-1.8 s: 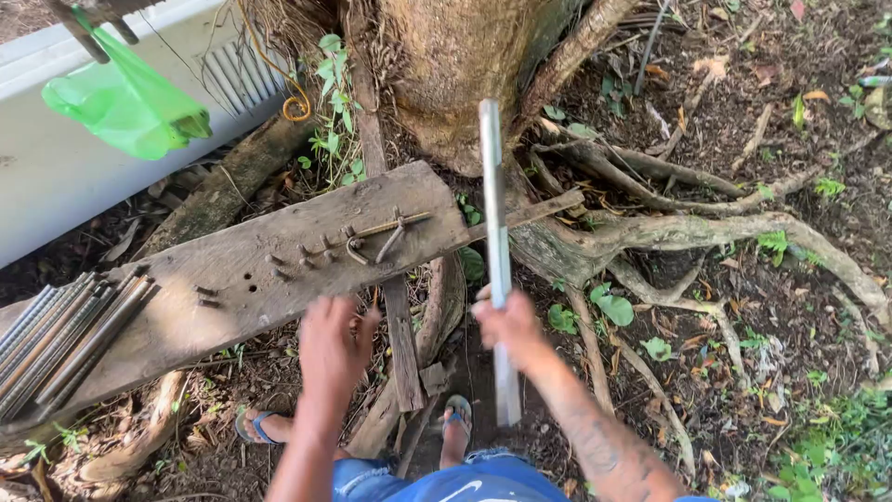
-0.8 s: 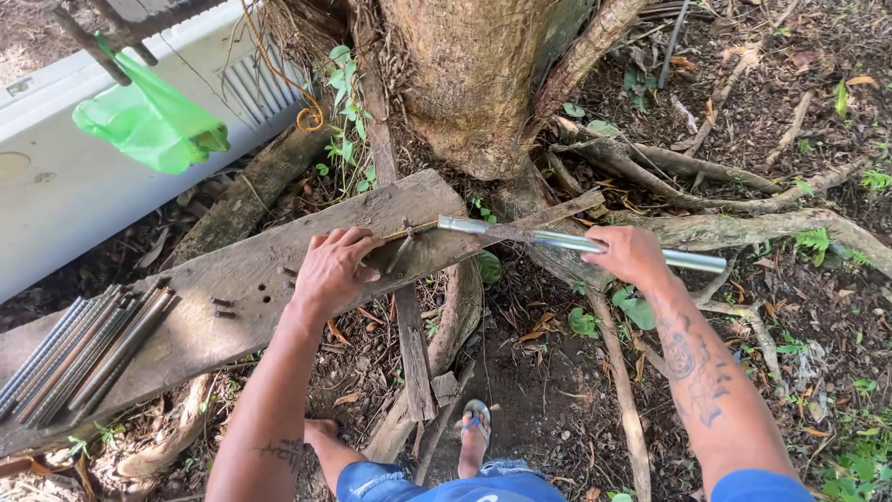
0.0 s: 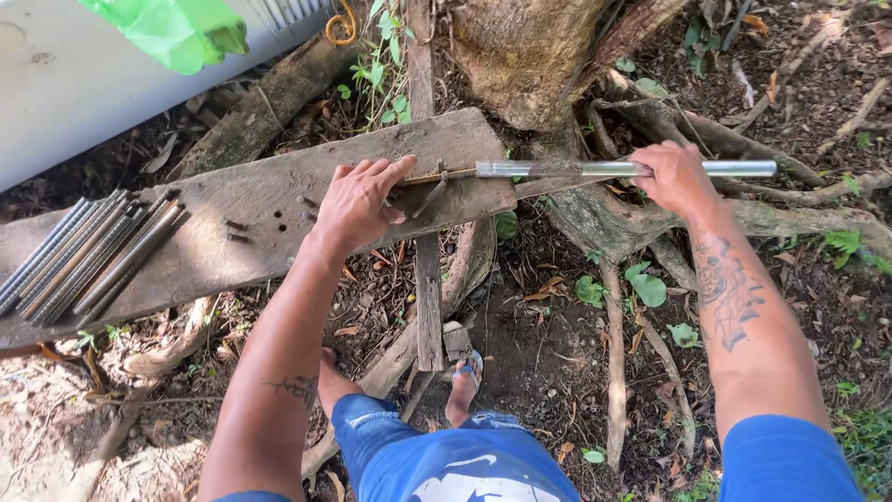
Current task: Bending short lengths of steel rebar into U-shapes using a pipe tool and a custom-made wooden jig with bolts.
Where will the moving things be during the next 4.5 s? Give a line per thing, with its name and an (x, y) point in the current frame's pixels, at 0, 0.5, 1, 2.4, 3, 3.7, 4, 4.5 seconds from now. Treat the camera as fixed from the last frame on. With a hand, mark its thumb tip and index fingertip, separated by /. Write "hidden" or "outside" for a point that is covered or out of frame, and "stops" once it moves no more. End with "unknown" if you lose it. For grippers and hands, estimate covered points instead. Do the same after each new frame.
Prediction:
silver metal pipe: (624, 169) (633, 168) (628, 166) (628, 171) (607, 172) (601, 189) (602, 186) (601, 175)
short bent rebar piece: (425, 177) (428, 184) (422, 181) (427, 193) (429, 186) (415, 192) (416, 188) (418, 185)
left hand: (397, 219)/(410, 156) (404, 228)/(411, 157) (398, 227)/(410, 160) (411, 192)/(411, 191) (423, 194)/(417, 188) (408, 237)/(398, 168) stops
right hand: (631, 178)/(639, 176) (645, 166)/(643, 174) (641, 169)/(638, 171) (636, 171)/(636, 179) (614, 176)/(615, 183) (616, 192)/(613, 187) (619, 187)/(617, 188) (647, 185)/(656, 182)

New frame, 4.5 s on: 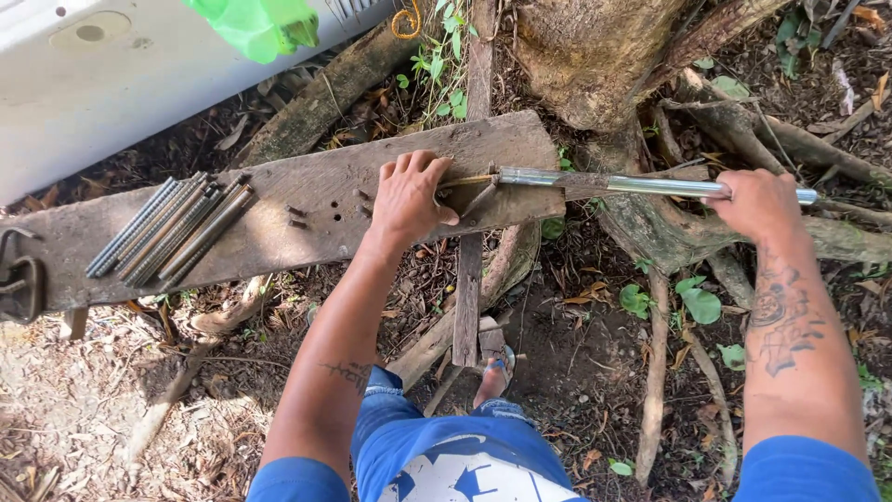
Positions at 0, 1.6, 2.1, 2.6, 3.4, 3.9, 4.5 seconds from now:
silver metal pipe: (655, 187) (631, 201) (647, 175) (666, 162) (588, 249) (594, 259) (582, 263)
short bent rebar piece: (466, 180) (468, 184) (480, 151) (498, 104) (472, 156) (462, 164) (461, 156)
left hand: (454, 226)/(448, 158) (442, 225)/(448, 127) (458, 192)/(474, 92) (475, 147)/(477, 50) (442, 198)/(457, 109) (439, 205)/(446, 112) (434, 196)/(452, 106)
right hand: (705, 202)/(715, 200) (725, 216)/(739, 224) (753, 219)/(758, 223) (781, 250)/(779, 263) (657, 328)/(675, 345) (659, 351)/(682, 372) (638, 356)/(656, 378)

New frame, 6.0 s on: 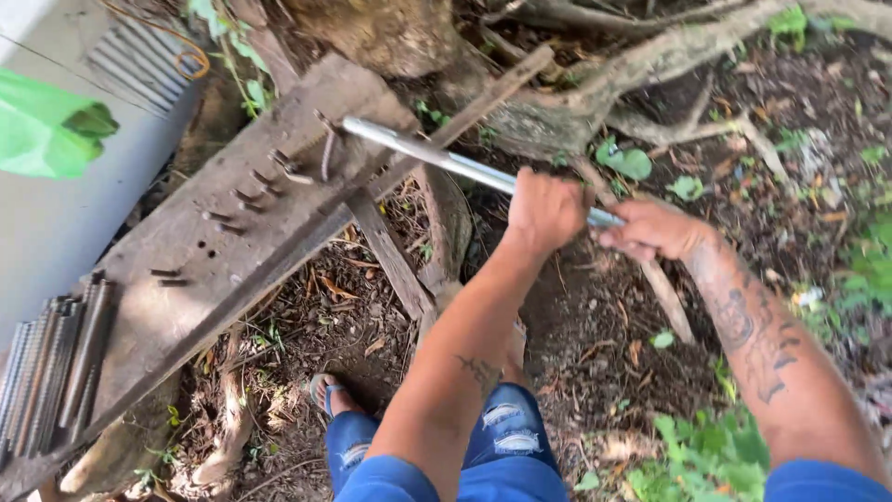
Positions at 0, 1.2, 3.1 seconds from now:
silver metal pipe: (481, 173) (464, 311) (446, 382)
left hand: (587, 197)/(566, 213) (558, 396)/(539, 389) outside
right hand: (606, 240)/(605, 240) (556, 448)/(565, 451) (501, 371)/(494, 352)

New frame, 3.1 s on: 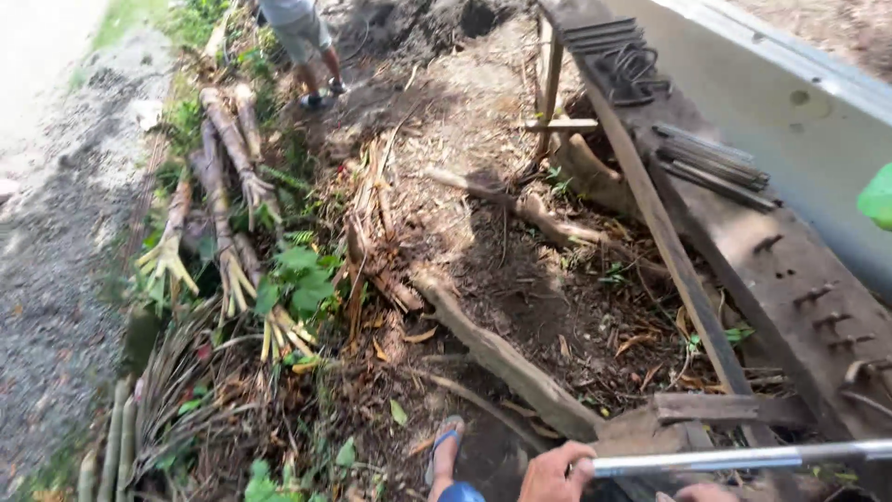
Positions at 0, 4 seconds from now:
left hand: (593, 465)/(593, 457) (597, 299)/(602, 307)

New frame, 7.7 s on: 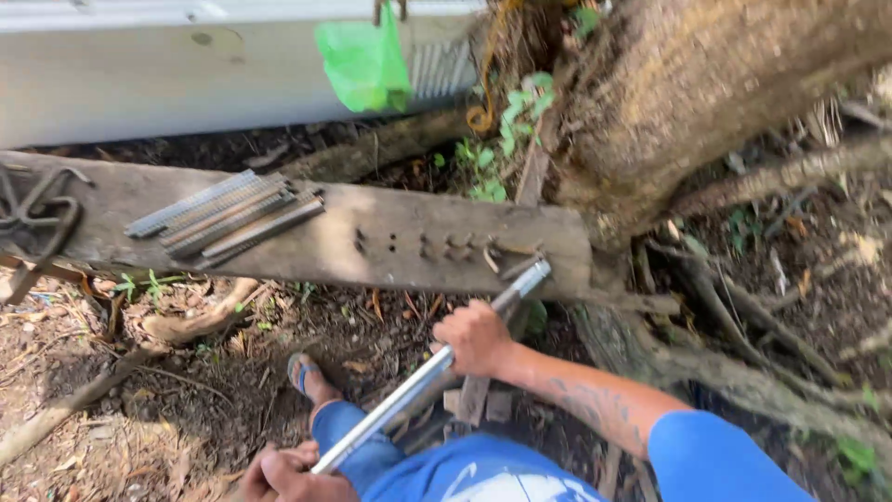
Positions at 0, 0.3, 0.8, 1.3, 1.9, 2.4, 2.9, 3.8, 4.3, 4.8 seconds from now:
silver metal pipe: (432, 367) (457, 351) (483, 338) (466, 352) (481, 372) (486, 354) (499, 397) (502, 395) (500, 388) (500, 388)
left hand: (279, 459)/(284, 458) (302, 439)/(319, 440) unknown
right hand: (434, 356)/(454, 353) (408, 405)/(416, 393) (403, 389)/(410, 386) (409, 404)/(407, 391) (477, 422)/(480, 412) (475, 447)/(473, 421) (504, 375)/(505, 370) (581, 250)/(584, 252) (580, 250)/(579, 255) (586, 251)/(585, 259)

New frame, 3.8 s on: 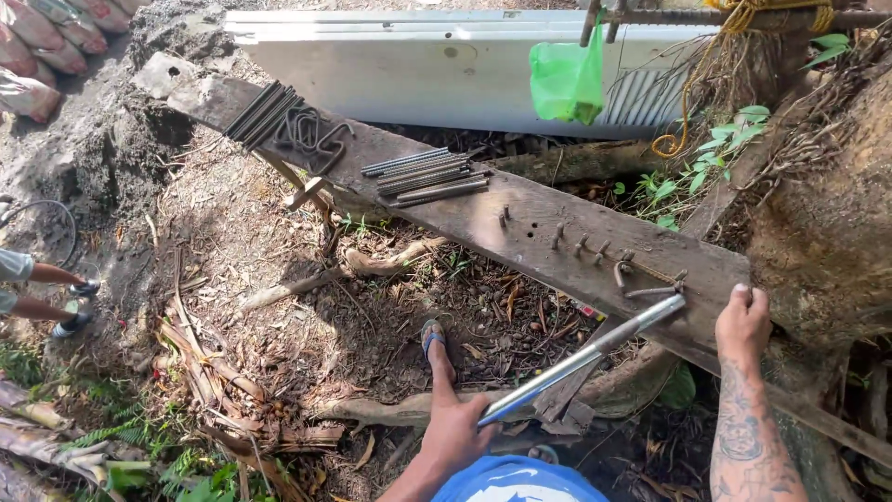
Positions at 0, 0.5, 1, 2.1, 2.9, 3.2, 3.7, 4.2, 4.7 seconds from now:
silver metal pipe: (578, 360) (580, 359) (579, 355) (546, 354) (513, 347) (509, 347) (492, 330) (513, 355) (517, 341)
left hand: (494, 425)/(483, 412) (500, 426)/(487, 417) (495, 415)/(482, 400) (479, 417)/(467, 404) (465, 420)/(450, 426) (463, 425)/(446, 440) (453, 420)/(441, 429) (464, 429)/(445, 444) (473, 402)/(464, 404)
right hand: (740, 284)/(746, 292) (738, 282)/(736, 291) (747, 288)/(743, 300) (736, 288)/(717, 300) (728, 286)/(711, 300) stops

